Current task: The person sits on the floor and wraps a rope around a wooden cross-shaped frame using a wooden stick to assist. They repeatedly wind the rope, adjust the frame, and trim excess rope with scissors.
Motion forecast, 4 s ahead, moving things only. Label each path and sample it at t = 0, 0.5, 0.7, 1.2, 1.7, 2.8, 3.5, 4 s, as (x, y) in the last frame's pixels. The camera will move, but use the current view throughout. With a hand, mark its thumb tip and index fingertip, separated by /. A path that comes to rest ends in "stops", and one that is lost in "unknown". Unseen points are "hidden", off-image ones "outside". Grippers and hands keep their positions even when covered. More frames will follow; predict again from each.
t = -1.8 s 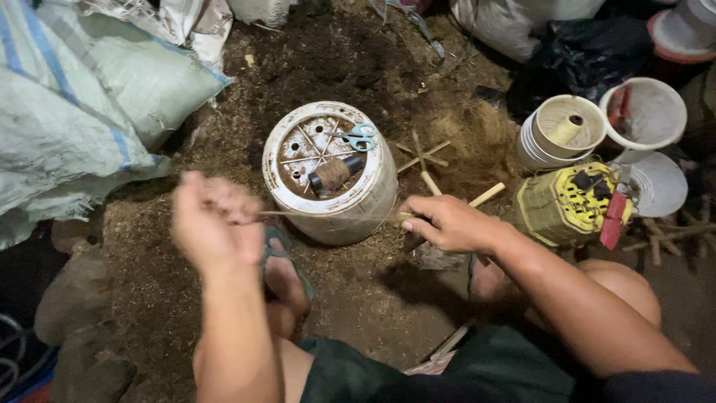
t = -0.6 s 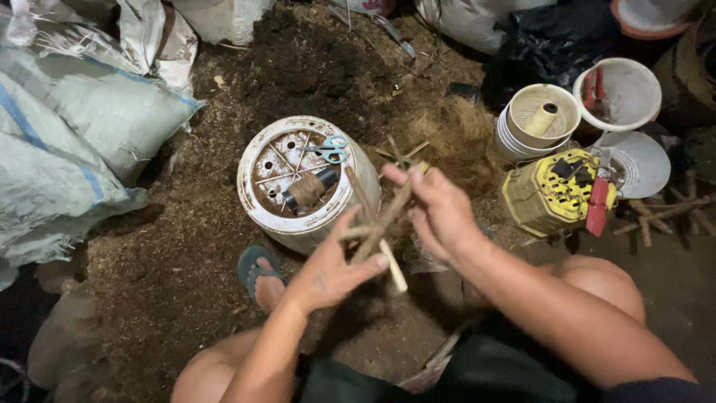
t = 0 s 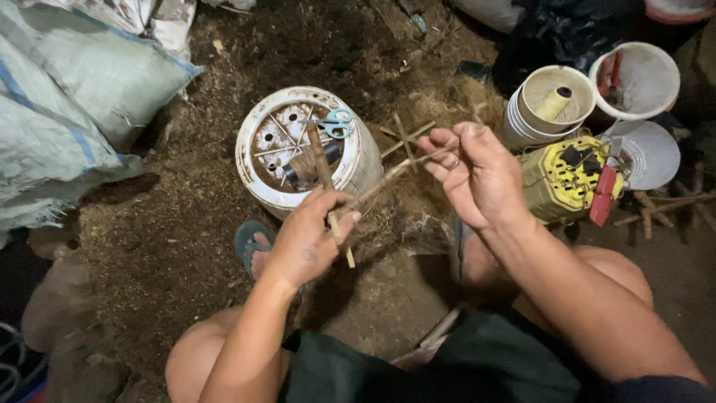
wooden cross-shaped stick frame: (340, 213) (337, 225) (345, 225) (342, 225) (344, 232) (333, 232) (311, 230) (295, 239)
length of brown twine: (403, 167) (446, 162) (462, 148) (365, 204) (390, 204) (369, 211) (390, 194) (412, 174)
left hand: (356, 217)/(350, 199) (348, 237)/(350, 205) (337, 230)/(353, 205) (320, 229)/(350, 207) (351, 240)/(355, 225) (330, 234)/(339, 227) (320, 237)/(321, 229) (307, 243)/(302, 240)
right hand: (473, 126)/(462, 129) (551, 88)/(536, 95) (575, 75)/(560, 85) (478, 125)/(458, 115) (433, 178)/(430, 177) (474, 145)/(455, 104) (448, 174)/(446, 178) (498, 126)/(499, 131)

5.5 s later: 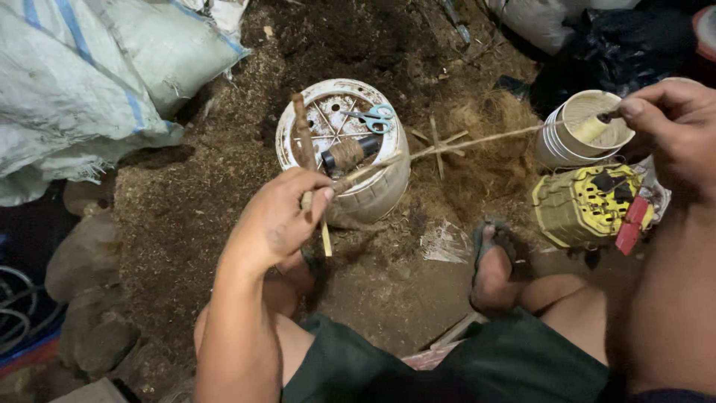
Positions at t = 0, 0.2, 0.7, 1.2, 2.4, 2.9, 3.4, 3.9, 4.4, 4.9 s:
wooden cross-shaped stick frame: (320, 194) (349, 224) (341, 206) (348, 194) (359, 208) (367, 231) (371, 228) (366, 236) (360, 233) (345, 199)
length of brown twine: (470, 142) (477, 174) (390, 203) (425, 192) (393, 200) (431, 201) (441, 184) (457, 177) (461, 171) (448, 162)
left hand: (329, 194)/(329, 185) (358, 229)/(359, 230) (353, 210)/(349, 207) (357, 200)/(359, 188) (369, 214)/(371, 204) (378, 240)/(383, 230) (377, 234)/(385, 225) (382, 242)/(387, 237) (360, 243)/(371, 237) (353, 207)/(355, 194)
right hand: (623, 109)/(620, 119) (594, 120)/(592, 118) (418, 215)/(415, 218) (460, 200)/(458, 207) (489, 165)/(478, 127) (478, 169)/(471, 170) (506, 140)/(500, 145) (531, 123)/(527, 130) (541, 115)/(539, 119) (534, 130)/(541, 133)

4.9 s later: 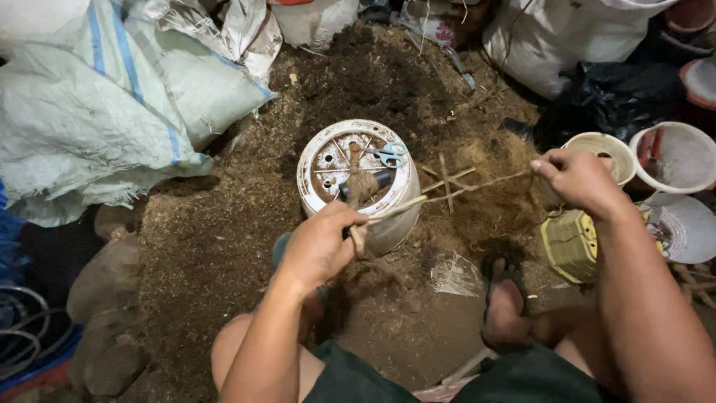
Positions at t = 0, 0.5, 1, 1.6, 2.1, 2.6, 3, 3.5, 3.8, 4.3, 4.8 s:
wooden cross-shaped stick frame: (358, 225) (366, 232) (454, 222) (440, 215) (392, 224) (392, 228) (388, 210) (408, 248) (369, 213) (369, 216) (336, 193)
length of brown twine: (453, 194) (403, 231) (458, 219) (450, 212) (447, 207) (422, 228) (406, 218) (444, 224) (424, 222) (439, 209) (430, 209)
left hand: (365, 232)/(367, 221) (367, 233)/(368, 205) (428, 264)/(408, 215) (405, 241)/(434, 205) (401, 234)/(392, 208) (389, 238)/(394, 222) (389, 218)/(388, 199) (404, 262)/(408, 232) (355, 223)/(371, 215) (344, 234)/(365, 206) (328, 203)/(336, 194)
right hand: (531, 165)/(539, 168) (430, 238)/(426, 240) (469, 210)/(467, 220) (494, 192)/(487, 202) (506, 198)/(500, 183) (477, 236)/(450, 189) (423, 232)/(410, 223) (465, 202)/(462, 200) (474, 232)/(466, 234) (515, 207)/(504, 216) (501, 223)/(500, 228)

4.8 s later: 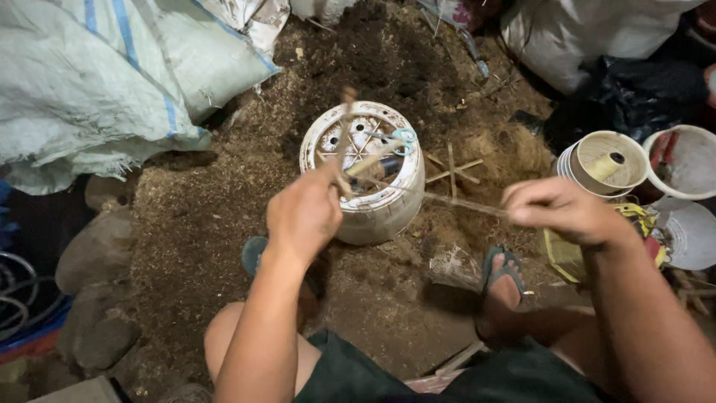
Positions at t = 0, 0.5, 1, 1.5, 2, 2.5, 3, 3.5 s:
wooden cross-shaped stick frame: (343, 177) (364, 180) (404, 199) (413, 210) (389, 196) (388, 180) (390, 196) (372, 183)
length of brown twine: (442, 199) (438, 191) (414, 209) (438, 208) (444, 211) (440, 199) (465, 195) (520, 153)
left hand: (334, 187)/(343, 178) (363, 192)/(359, 168) (402, 208)/(397, 179) (413, 224)/(422, 215) (379, 204)/(387, 178) (384, 195)/(388, 170) (384, 202)/(395, 170) (369, 194)/(371, 181)
right hand: (517, 219)/(514, 224) (501, 194)/(505, 199) (420, 226)/(411, 221) (469, 205)/(464, 208) (495, 221)/(492, 227) (482, 209)/(484, 215) (540, 194)/(533, 202) (712, 115)/(704, 136)

